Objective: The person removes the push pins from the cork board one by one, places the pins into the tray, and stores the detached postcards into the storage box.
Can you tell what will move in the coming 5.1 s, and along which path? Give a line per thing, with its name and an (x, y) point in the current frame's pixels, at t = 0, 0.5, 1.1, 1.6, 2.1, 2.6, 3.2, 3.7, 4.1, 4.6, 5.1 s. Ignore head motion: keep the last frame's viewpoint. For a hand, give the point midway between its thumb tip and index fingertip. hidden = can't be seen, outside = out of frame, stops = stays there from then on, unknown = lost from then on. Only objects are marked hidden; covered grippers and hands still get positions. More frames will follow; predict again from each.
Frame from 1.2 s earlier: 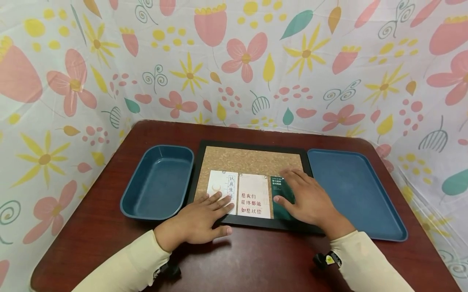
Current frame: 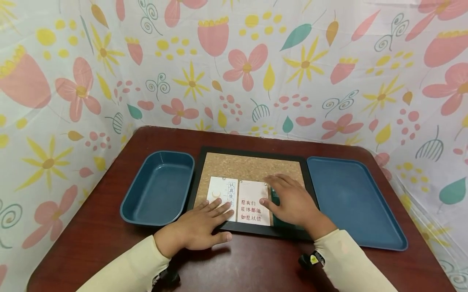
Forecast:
right hand: (270, 190) (266, 188) (260, 187) (257, 187) (254, 186) (250, 185) (247, 186) (245, 185) (243, 185) (241, 184) (239, 184)

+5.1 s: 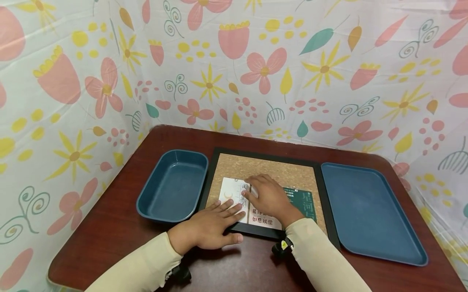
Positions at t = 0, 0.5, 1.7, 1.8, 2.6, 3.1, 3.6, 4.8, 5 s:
right hand: (252, 186) (251, 185) (249, 183) (249, 183) (245, 181) stops

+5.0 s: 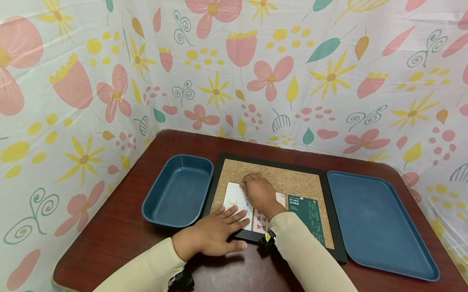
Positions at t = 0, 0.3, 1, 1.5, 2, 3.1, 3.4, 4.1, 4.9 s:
small pale metallic push pin: hidden hidden (240, 183) (243, 183) (247, 182) (258, 183) (260, 183) (267, 186) (273, 187)
right hand: (250, 184) (250, 184) (249, 184) (252, 182) (255, 182) (266, 186) (268, 186) (274, 189) (280, 191)

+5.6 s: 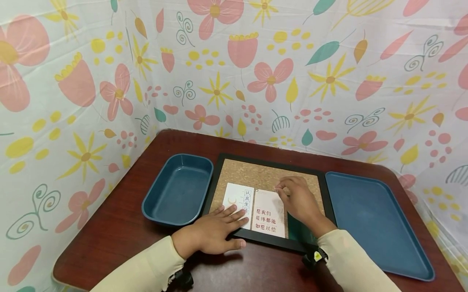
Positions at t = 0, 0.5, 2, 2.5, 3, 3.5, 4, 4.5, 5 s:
small pale metallic push pin: (276, 187) (280, 189) (290, 191) (293, 192) (297, 193) (301, 195) (305, 196) (308, 197) (312, 198)
right hand: (285, 191) (288, 192) (299, 194) (303, 195) (306, 197) (309, 198) (313, 199) (318, 201) (322, 201)

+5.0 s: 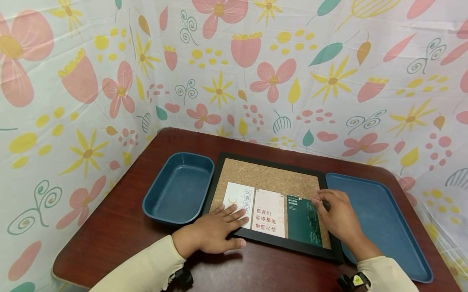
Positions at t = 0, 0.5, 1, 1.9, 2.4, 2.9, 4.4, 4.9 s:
small pale metallic push pin: (312, 199) (316, 201) (319, 202) (325, 204) (329, 205) (333, 208) (348, 213) (351, 213)
right hand: (322, 201) (325, 204) (328, 206) (334, 207) (338, 209) (342, 210) (356, 214) (359, 214)

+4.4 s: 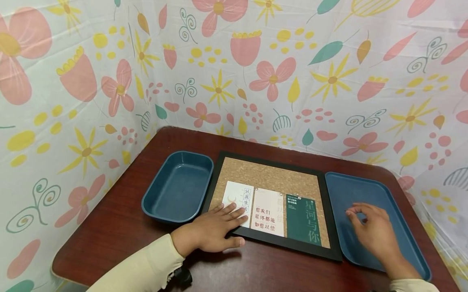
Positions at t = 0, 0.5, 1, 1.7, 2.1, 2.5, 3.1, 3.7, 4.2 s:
small pale metallic push pin: (347, 213) (350, 213) (347, 223) stops
right hand: (355, 213) (358, 213) (353, 212) (338, 210) (332, 209) (323, 206) (309, 203) (298, 202) (292, 201)

